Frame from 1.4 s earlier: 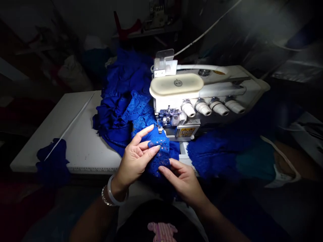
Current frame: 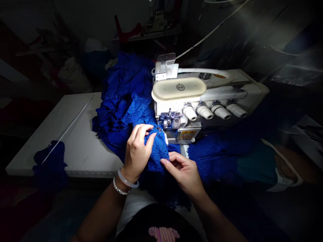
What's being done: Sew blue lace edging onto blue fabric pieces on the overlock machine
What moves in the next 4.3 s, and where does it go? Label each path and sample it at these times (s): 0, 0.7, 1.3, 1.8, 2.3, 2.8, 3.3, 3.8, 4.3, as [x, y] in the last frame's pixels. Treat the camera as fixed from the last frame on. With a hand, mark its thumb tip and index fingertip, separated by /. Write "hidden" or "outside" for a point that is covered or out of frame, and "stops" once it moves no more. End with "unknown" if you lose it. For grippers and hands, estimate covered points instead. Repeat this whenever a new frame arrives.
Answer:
blue fabric piece: [156, 177] [158, 168] [159, 171] [135, 159] [143, 167] [145, 164] [141, 163] [140, 142] [140, 145]
long blue lace strip: [158, 151] [163, 155] [162, 150] [152, 157] [155, 155] [155, 160] [156, 157] [159, 152] [160, 156]
left hand: [153, 133]/[153, 128] [158, 154]/[165, 142] [163, 148]/[166, 134] [139, 132]/[142, 127] [142, 152]/[152, 149] [151, 149]/[163, 143] [149, 149]/[159, 139] [160, 165]/[169, 160] [160, 186]/[170, 181]
right hand: [161, 159]/[167, 167] [165, 170]/[165, 138] [162, 157]/[167, 134] [155, 192]/[155, 186] [165, 189]/[163, 196] [161, 156]/[157, 150] [158, 163]/[154, 151] [159, 164]/[155, 150] [161, 167]/[154, 154]

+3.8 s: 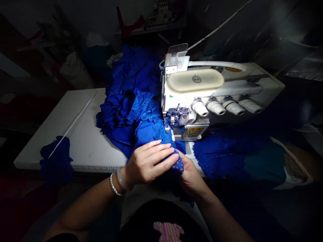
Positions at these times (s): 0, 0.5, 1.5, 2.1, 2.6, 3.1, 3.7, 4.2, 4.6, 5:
blue fabric piece: [146, 138] [147, 141] [159, 155] [153, 140] [152, 136] [153, 133] [150, 129] [167, 159] [153, 146] [153, 146]
long blue lace strip: [167, 148] [167, 152] [167, 162] [168, 152] [168, 148] [171, 148] [164, 137] [160, 137] [167, 154] [170, 160]
left hand: [167, 161]/[177, 156] [168, 182]/[179, 177] [161, 152]/[165, 141] [163, 158]/[169, 147] [167, 172]/[175, 169] [166, 175]/[174, 173] [160, 156]/[169, 154] [160, 155]/[168, 148] [172, 206]/[180, 202] [174, 214]/[184, 212]
right hand: [166, 160]/[161, 146] [169, 163]/[160, 150] [174, 170]/[168, 171] [170, 161]/[160, 152] [173, 158]/[164, 143] [172, 155]/[163, 145] [165, 154]/[173, 166] [168, 187]/[166, 191] [178, 206]/[169, 187] [182, 217]/[182, 177]

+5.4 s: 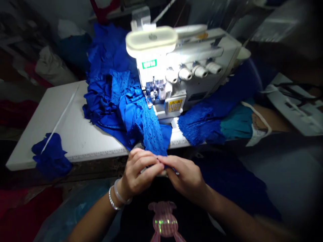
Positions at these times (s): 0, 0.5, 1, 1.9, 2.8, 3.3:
blue fabric piece: [135, 118] [130, 107] [131, 109] [131, 108] [129, 105] [125, 109]
long blue lace strip: [150, 128] [146, 129] [146, 129] [147, 128] [144, 110] [136, 104]
left hand: [161, 171]/[161, 167] [138, 131]/[147, 126] [139, 133]/[147, 129] [140, 127]/[144, 132] [142, 117]/[151, 114] [139, 111]/[147, 107]
right hand: [165, 165]/[157, 161] [159, 168]/[149, 168] [159, 177]/[149, 170] [161, 169]/[151, 168] [158, 135]/[149, 130] [150, 121]/[151, 115]

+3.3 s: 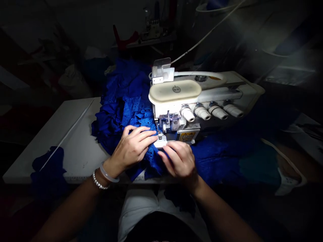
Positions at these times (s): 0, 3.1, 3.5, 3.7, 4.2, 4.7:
blue fabric piece: [134, 134] [132, 145] stops
long blue lace strip: [146, 134] [140, 135] stops
smartphone: hidden hidden [255, 221] [176, 200] [138, 184] [119, 188]
left hand: [150, 143]/[158, 138] [109, 155]/[99, 150] [157, 211]/[156, 190] outside/[186, 218] [117, 189]/[137, 175] [107, 188]/[129, 184]

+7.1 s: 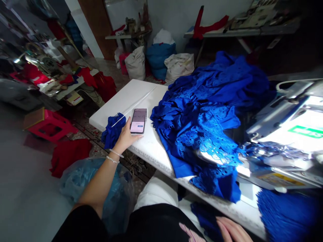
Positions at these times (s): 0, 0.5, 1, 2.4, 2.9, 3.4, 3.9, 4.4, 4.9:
blue fabric piece: [184, 145] [184, 145] [184, 145] [184, 145] [184, 145] [184, 145] [184, 145] [188, 141] [189, 116]
long blue lace strip: [215, 143] [215, 143] [215, 143] [215, 143] [215, 143] [215, 143] [215, 143] [217, 143] [221, 116]
left hand: [142, 135]/[130, 117] [144, 133]/[139, 124] [142, 125]/[139, 118] [144, 126]/[143, 120] [140, 126]/[134, 116] [145, 134]/[133, 121] [147, 135]/[138, 125] [203, 179]/[199, 148] [197, 102]/[209, 96]

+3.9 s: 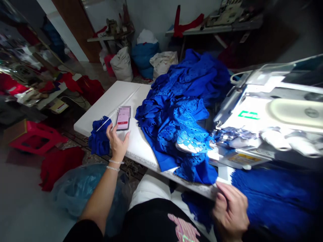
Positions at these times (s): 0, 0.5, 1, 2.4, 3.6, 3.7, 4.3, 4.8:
blue fabric piece: [169, 138] [171, 136] [169, 112] [163, 119] stops
long blue lace strip: [193, 133] [191, 133] [192, 108] [189, 109] stops
short blue lace piece: [196, 205] [196, 205] [196, 205] [199, 207] outside outside [222, 241] [212, 240]
left hand: [131, 135]/[121, 126] [183, 169]/[176, 141] [170, 98]/[180, 92] [188, 192]/[186, 185] outside outside [230, 203]/[245, 210] [229, 228]/[227, 216]
right hand: [216, 195]/[213, 186] [209, 214]/[207, 207] [196, 208]/[196, 200] [200, 203]/[202, 199] outside outside outside outside

